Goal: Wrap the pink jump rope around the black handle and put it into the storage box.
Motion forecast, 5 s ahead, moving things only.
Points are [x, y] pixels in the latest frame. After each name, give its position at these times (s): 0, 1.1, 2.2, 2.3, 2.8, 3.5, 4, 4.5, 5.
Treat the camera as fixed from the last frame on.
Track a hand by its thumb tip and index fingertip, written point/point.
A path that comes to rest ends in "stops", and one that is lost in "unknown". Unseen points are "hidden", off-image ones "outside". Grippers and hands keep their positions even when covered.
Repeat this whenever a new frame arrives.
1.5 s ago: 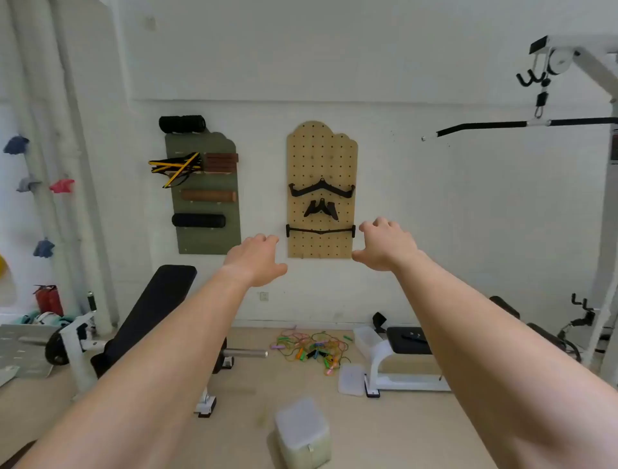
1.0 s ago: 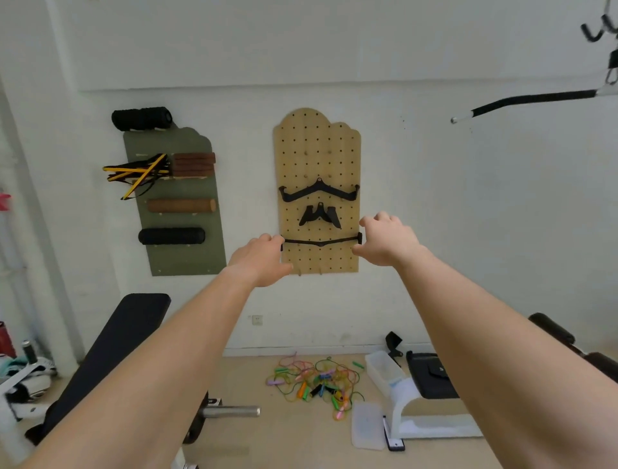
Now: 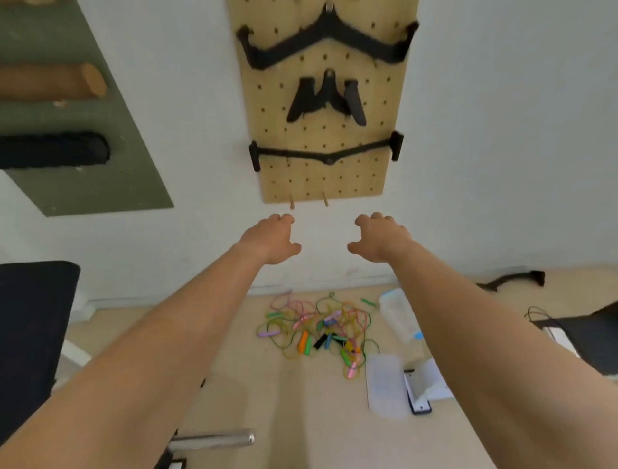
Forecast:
pink jump rope with black and yellow handles: [326, 340] [327, 338] [327, 337] [329, 335] [317, 326] [317, 306] [317, 314] [330, 329] [327, 314]
left hand: [299, 244]/[290, 216] [321, 338]/[322, 334] [320, 342]/[322, 335] [321, 342]/[325, 336] [316, 345]/[317, 339] [328, 328]/[328, 332] [318, 335]/[315, 331] [340, 348]/[335, 336] [329, 334]/[324, 334]
right hand: [350, 244]/[360, 221] [346, 341]/[349, 335] [341, 345]/[343, 334] [342, 348]/[340, 340] [340, 335]/[339, 339] [336, 344]/[327, 335] [331, 336]/[332, 342] [333, 326]/[333, 330] [349, 322]/[347, 329]

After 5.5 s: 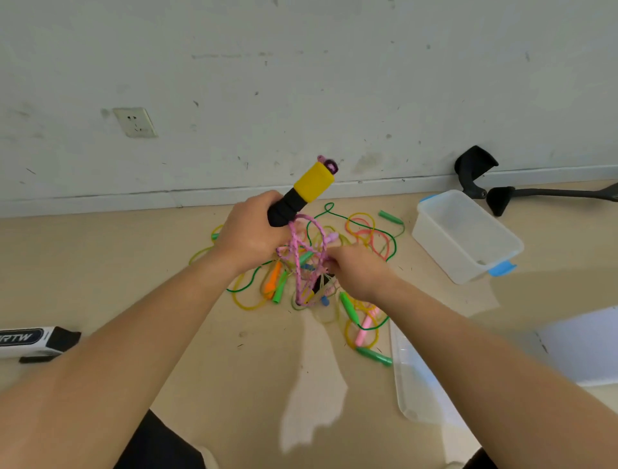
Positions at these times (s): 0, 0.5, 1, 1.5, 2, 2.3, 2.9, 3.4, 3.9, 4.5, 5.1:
pink jump rope with black and yellow handles: [300, 200] [313, 241] [318, 207] [307, 175] [313, 237] [331, 248] [314, 189] [287, 221] [332, 244] [311, 194] [292, 237]
left hand: [298, 224]/[287, 218] [335, 274]/[317, 248] [322, 238]/[308, 232] [318, 220]/[307, 207] [322, 268]/[324, 242] [336, 273]/[333, 262] [315, 228]/[316, 218] [278, 253]/[278, 230] [347, 275]/[347, 246] [319, 229]/[317, 214] [277, 263]/[268, 246]
right hand: [331, 261]/[333, 270] [323, 209]/[315, 219] [384, 194]/[367, 187] [332, 264]/[332, 268] [337, 217]/[324, 222] [345, 205]/[335, 208] [307, 293]/[299, 271] [324, 238]/[334, 249] [341, 187]/[349, 210] [324, 295]/[312, 271] [328, 234]/[346, 244]

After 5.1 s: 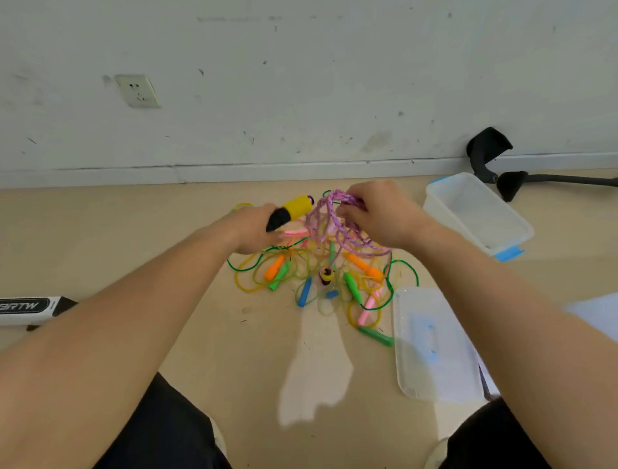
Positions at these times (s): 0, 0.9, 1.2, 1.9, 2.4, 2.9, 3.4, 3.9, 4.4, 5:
pink jump rope with black and yellow handles: [301, 211] [323, 206] [325, 196] [334, 249] [327, 244] [310, 244] [325, 255] [342, 258] [341, 259] [330, 256]
left hand: [284, 238]/[276, 221] [319, 239]/[318, 226] [334, 229]/[331, 217] [341, 250]/[340, 248] [321, 259]/[326, 251] [299, 265]/[309, 252] [314, 280]/[332, 252] [351, 228]/[362, 236] [357, 240]/[363, 246] [336, 211]/[342, 233]
right hand: [339, 208]/[359, 218] [393, 239]/[387, 242] [318, 285]/[320, 274] [363, 204]/[360, 221] [374, 245]/[351, 209] [371, 225]/[370, 232] [341, 214]/[349, 229] [357, 213]/[348, 206] [350, 216]/[360, 207] [349, 213]/[360, 230]

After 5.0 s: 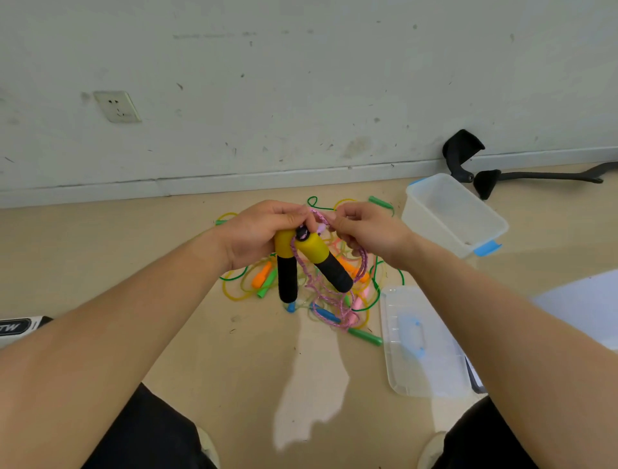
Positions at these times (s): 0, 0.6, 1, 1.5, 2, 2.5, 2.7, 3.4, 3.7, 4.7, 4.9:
pink jump rope with black and yellow handles: [307, 257] [302, 249] [285, 233] [300, 219] [288, 263] [297, 262] [297, 263] [293, 272] [302, 271] [288, 282] [291, 281]
left hand: [310, 214]/[316, 234] [306, 215]/[309, 202] [285, 191]/[280, 184] [285, 180]/[286, 181] [306, 228]/[312, 218] [314, 239]/[318, 226] [307, 235]/[317, 224] [311, 246]/[311, 232] [311, 245]/[322, 235] [306, 254]/[306, 246] [307, 252]/[305, 246]
right hand: [324, 216]/[336, 232] [320, 225]/[329, 245] [302, 246]/[296, 255] [284, 269]/[285, 293] [309, 254]/[313, 267] [320, 245]/[317, 240] [318, 244]/[305, 238] [325, 237]/[327, 241] [328, 234]/[329, 239] [313, 257]/[324, 252] [311, 256]/[330, 254]

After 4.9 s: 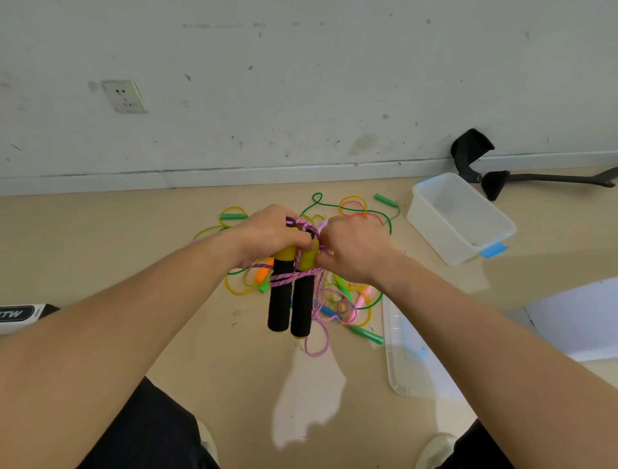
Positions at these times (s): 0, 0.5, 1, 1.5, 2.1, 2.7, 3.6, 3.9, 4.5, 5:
pink jump rope with black and yellow handles: [295, 276] [288, 281] [292, 278] [279, 265] [260, 255] [244, 244] [266, 253] [286, 261] [260, 255] [283, 261]
left hand: [312, 247]/[310, 241] [315, 261]/[310, 254] [320, 256]/[312, 246] [302, 241]/[298, 232] [279, 232]/[274, 221] [255, 229]/[246, 218] [286, 225]/[280, 213] [309, 230]/[307, 217] [286, 231]/[280, 217] [303, 235]/[301, 220]
right hand: [315, 251]/[335, 250] [319, 257]/[338, 261] [322, 262]/[344, 262] [315, 236]/[315, 243] [348, 242]/[342, 240] [338, 255]/[341, 253] [361, 284]/[361, 249] [306, 264]/[312, 237] [340, 260]/[342, 257] [332, 265]/[333, 229]

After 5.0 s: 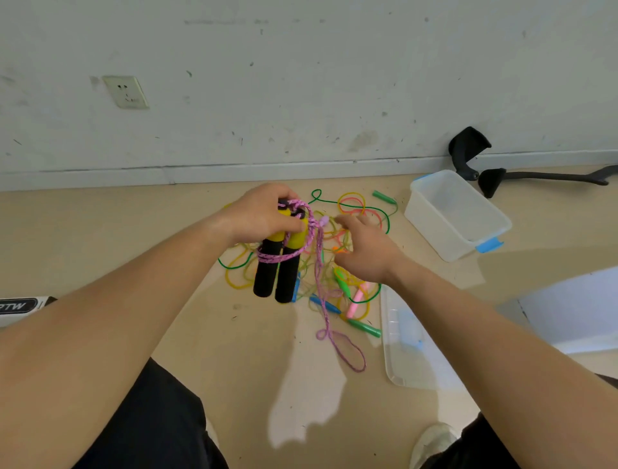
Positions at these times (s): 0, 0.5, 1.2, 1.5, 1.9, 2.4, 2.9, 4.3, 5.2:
pink jump rope with black and yellow handles: [285, 251] [301, 249] [329, 240] [330, 237] [333, 243] [329, 260] [317, 270] [331, 267] [317, 207]
left hand: [304, 226]/[303, 211] [305, 215]/[308, 206] [325, 213]/[323, 240] [335, 235]/[331, 241] [321, 226]/[317, 236] [323, 239]/[317, 227] [314, 250]/[303, 240] [315, 252]/[322, 237] [299, 196]/[291, 188]
right hand: [333, 255]/[333, 222] [316, 223]/[332, 248] [317, 255]/[319, 240] [319, 253]/[320, 238] [322, 263]/[322, 242] [317, 278]/[318, 261] [328, 226]/[340, 246] [358, 183]/[363, 205] [326, 225]/[343, 253]

